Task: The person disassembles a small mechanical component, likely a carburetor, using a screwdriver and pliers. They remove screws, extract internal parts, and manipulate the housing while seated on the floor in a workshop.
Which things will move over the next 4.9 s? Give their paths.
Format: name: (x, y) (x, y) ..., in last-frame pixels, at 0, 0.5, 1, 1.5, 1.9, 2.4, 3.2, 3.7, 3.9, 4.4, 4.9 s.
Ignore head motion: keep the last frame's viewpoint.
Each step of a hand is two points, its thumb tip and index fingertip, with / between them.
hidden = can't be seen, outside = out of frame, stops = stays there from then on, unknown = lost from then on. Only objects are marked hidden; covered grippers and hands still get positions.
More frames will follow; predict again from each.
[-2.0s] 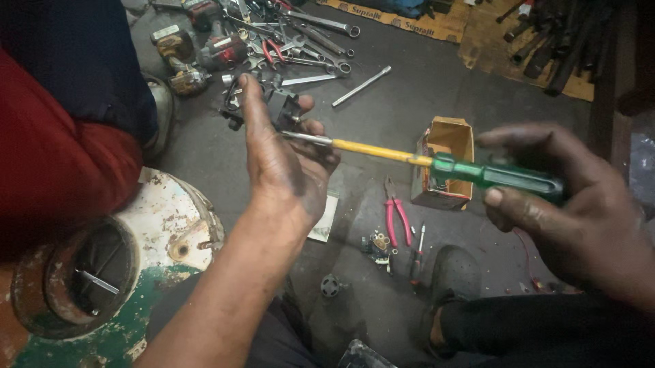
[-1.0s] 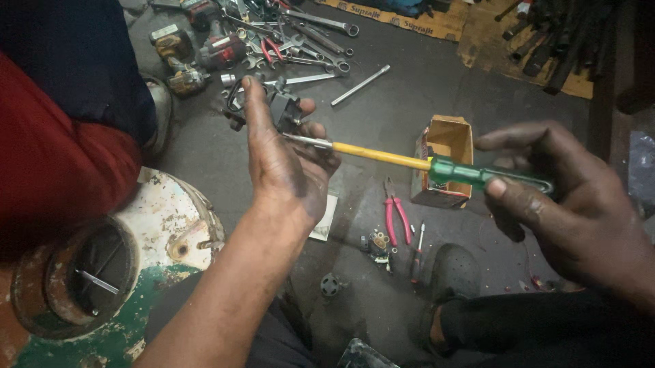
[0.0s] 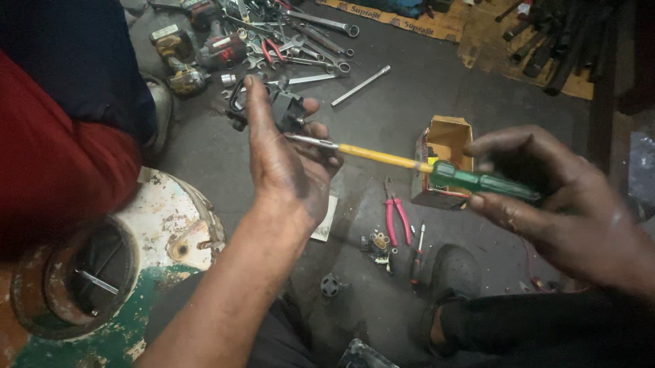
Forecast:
green and yellow screwdriver: (416, 166) (440, 122) (454, 167) (402, 172) (392, 170) (396, 168) (349, 199) (377, 178) (392, 166) (443, 127) (408, 172)
black plastic housing: (265, 106) (262, 118) (325, 153) (347, 165) (340, 168) (334, 153) (232, 127) (241, 133) (266, 139) (311, 134) (379, 176)
small black cover cap: (294, 112) (284, 128) (341, 167) (359, 178) (360, 186) (367, 194) hidden hidden hidden hidden hidden
small round diaphragm: hidden hidden hidden hidden hidden (346, 169) (255, 136) (276, 156) (289, 159) (320, 151) (362, 161)
left hand: (244, 80)/(307, 107) (236, 106)/(304, 120) (305, 137)/(361, 152) (325, 155)/(386, 168) (324, 157)/(381, 172) (313, 141)/(375, 162) (209, 118)/(285, 125) (233, 127)/(296, 135) (256, 134)/(312, 143) (294, 121)/(347, 144) (353, 147)/(410, 187)
right hand: (483, 207)/(475, 162) (501, 171)/(489, 159) (433, 208)/(413, 196) (365, 185)/(371, 188) (367, 194)/(368, 188) (384, 214)/(380, 192) (332, 210)/(342, 196) (297, 225)/(301, 212) (327, 210)/(330, 198) (432, 152)/(431, 145) (398, 210)/(401, 179)

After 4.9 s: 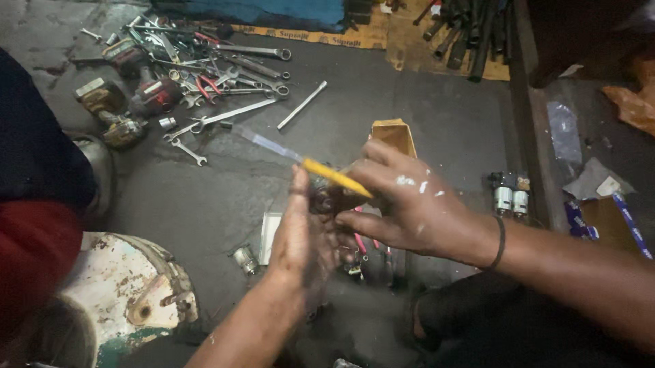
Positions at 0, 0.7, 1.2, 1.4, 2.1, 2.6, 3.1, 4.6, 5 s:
green and yellow screwdriver: (348, 184) (382, 152) (382, 148) (385, 146) (406, 127) (404, 131) (393, 149) (384, 169) (395, 147)
black plastic housing: (321, 194) (344, 206) (348, 201) (351, 201) (350, 202) (354, 202) (350, 236) (360, 242) (354, 240)
small round diaphragm: (297, 184) (354, 185) (359, 184) (362, 184) (379, 167) (382, 168) (370, 189) (371, 198) (380, 187)
left hand: (288, 170)/(356, 198) (327, 175)/(361, 192) (336, 174)/(355, 190) (334, 174)/(357, 191) (331, 177)/(355, 189) (331, 176)/(358, 191) (338, 186)/(360, 203) (354, 193)/(369, 204) (349, 196)/(362, 197)
right hand: (346, 225)/(343, 193) (360, 209)/(359, 175) (365, 208)/(358, 176) (370, 201)/(362, 172) (392, 184)/(382, 162) (396, 179)/(383, 167) (385, 203)/(373, 175) (380, 206)/(380, 194) (392, 192)/(380, 173)

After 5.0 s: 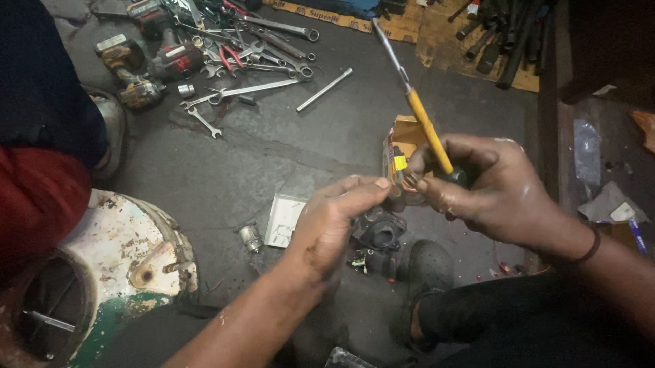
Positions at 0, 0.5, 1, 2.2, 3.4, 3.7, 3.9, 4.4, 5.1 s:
green and yellow screwdriver: (434, 141) (433, 154) (417, 167) (439, 128) hidden hidden hidden (383, 153) (405, 191)
black plastic housing: (379, 231) (380, 232) (379, 233) (373, 230) (373, 225) (378, 230) (361, 232) (357, 216) (351, 209)
small round diaphragm: (411, 181) (406, 188) (398, 193) (414, 175) hidden hidden hidden hidden hidden
left hand: (380, 185)/(391, 188) (384, 184)/(394, 185) (385, 185)/(388, 192) (371, 174)/(381, 196) (367, 161)/(383, 186) (370, 172)/(381, 195) (353, 168)/(368, 188) (347, 159)/(361, 179) (334, 159)/(343, 178)
right hand: (425, 187)/(414, 167) (420, 201)/(409, 173) (409, 205)/(404, 184) (425, 175)/(421, 167) (388, 213)/(394, 207) (329, 263)/(337, 256) (330, 263)/(340, 255) (370, 161)/(386, 160) (383, 227)/(374, 189)

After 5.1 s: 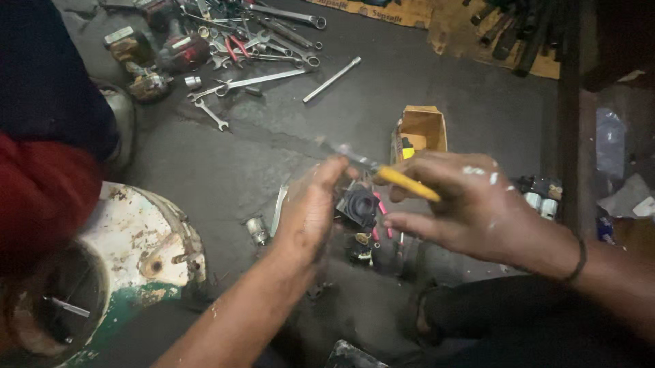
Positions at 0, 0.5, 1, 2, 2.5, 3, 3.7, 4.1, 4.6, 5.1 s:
green and yellow screwdriver: (414, 187) (416, 175) (383, 209) (419, 139) (416, 156) (510, 147) (440, 221) stops
black plastic housing: (358, 204) (366, 200) (370, 197) (360, 199) (354, 201) (334, 212) (333, 213) (334, 215) (330, 218) (339, 202)
pink-handled pliers: (381, 213) (381, 213) (381, 213) (381, 213) (381, 213) (381, 213) (381, 213) (381, 213) (381, 213) (426, 162)
left hand: (340, 153)/(350, 172) (355, 165)/(358, 171) (362, 163)/(364, 187) (352, 158)/(356, 172) (346, 156)/(365, 165) (332, 165)/(344, 180) (332, 170)/(337, 187) (329, 177)/(336, 191) (324, 178)/(328, 194) (336, 157)/(339, 173)
right hand: (392, 225)/(382, 185) (388, 208)/(389, 181) (388, 211)/(384, 176) (412, 158)/(405, 179) (403, 165)/(408, 186) (490, 155)/(501, 166) (440, 223)/(435, 220) (390, 222)/(398, 215) (367, 214)/(385, 221) (431, 164)/(420, 167)

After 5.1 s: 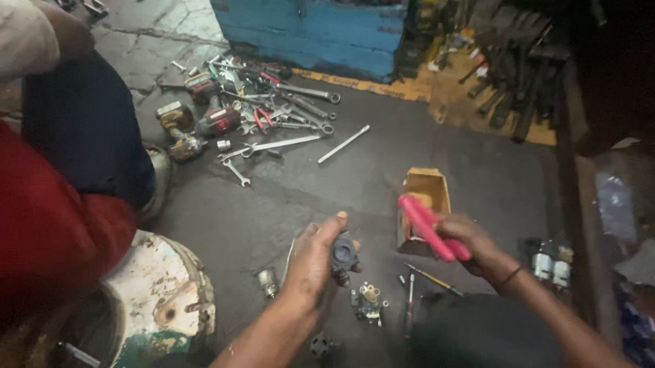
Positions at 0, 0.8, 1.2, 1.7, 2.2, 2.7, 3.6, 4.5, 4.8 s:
black plastic housing: (344, 257) (317, 213) (306, 211) (306, 202) (306, 195) (309, 196) (299, 198) (299, 203) (298, 205)
pink-handled pliers: (425, 222) (415, 244) (396, 281) (383, 284) (381, 278) (386, 282) (386, 297) (374, 295) (388, 288)
left hand: (341, 215)/(344, 229) (308, 177)/(314, 190) (279, 162)/(308, 184) (295, 174)/(308, 176) (300, 176)/(304, 176) (306, 179)/(306, 177) (284, 162)/(299, 173) (283, 163)/(299, 176) (280, 165)/(294, 180)
right hand: (431, 224)/(421, 226) (448, 283)/(419, 255) (449, 343)/(391, 308) (446, 344)/(378, 306) (431, 338)/(396, 311) (416, 329)/(385, 288) (420, 348)/(385, 302) (413, 350)/(378, 326) (429, 335)/(389, 307)

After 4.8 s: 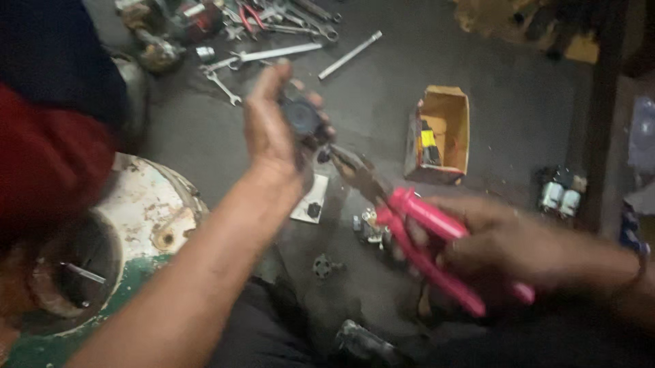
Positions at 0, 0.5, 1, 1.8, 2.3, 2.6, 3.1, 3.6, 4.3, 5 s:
black plastic housing: (303, 118) (305, 118) (290, 114) (285, 116) (290, 120) (309, 121) (322, 120) (302, 115) (303, 128) (312, 132)
pink-handled pliers: (409, 215) (452, 209) (446, 218) (406, 172) (393, 207) (393, 200) (400, 204) (409, 194) (411, 206) (408, 216)
left hand: (280, 61)/(297, 85) (285, 57)/(301, 79) (265, 56)/(284, 78) (253, 54)/(280, 79) (261, 74)/(279, 89) (288, 78)/(306, 92) (303, 70)/(324, 89) (276, 57)/(315, 88) (286, 63)/(338, 93) (260, 48)/(314, 96)
right hand: (451, 264)/(406, 234) (458, 218)/(456, 222) (456, 229)/(466, 234) (409, 185)/(400, 180) (429, 251)/(407, 210) (421, 251)/(404, 224) (431, 247)/(407, 224) (448, 245)/(411, 205) (453, 262)/(412, 228) (456, 268)/(414, 239)

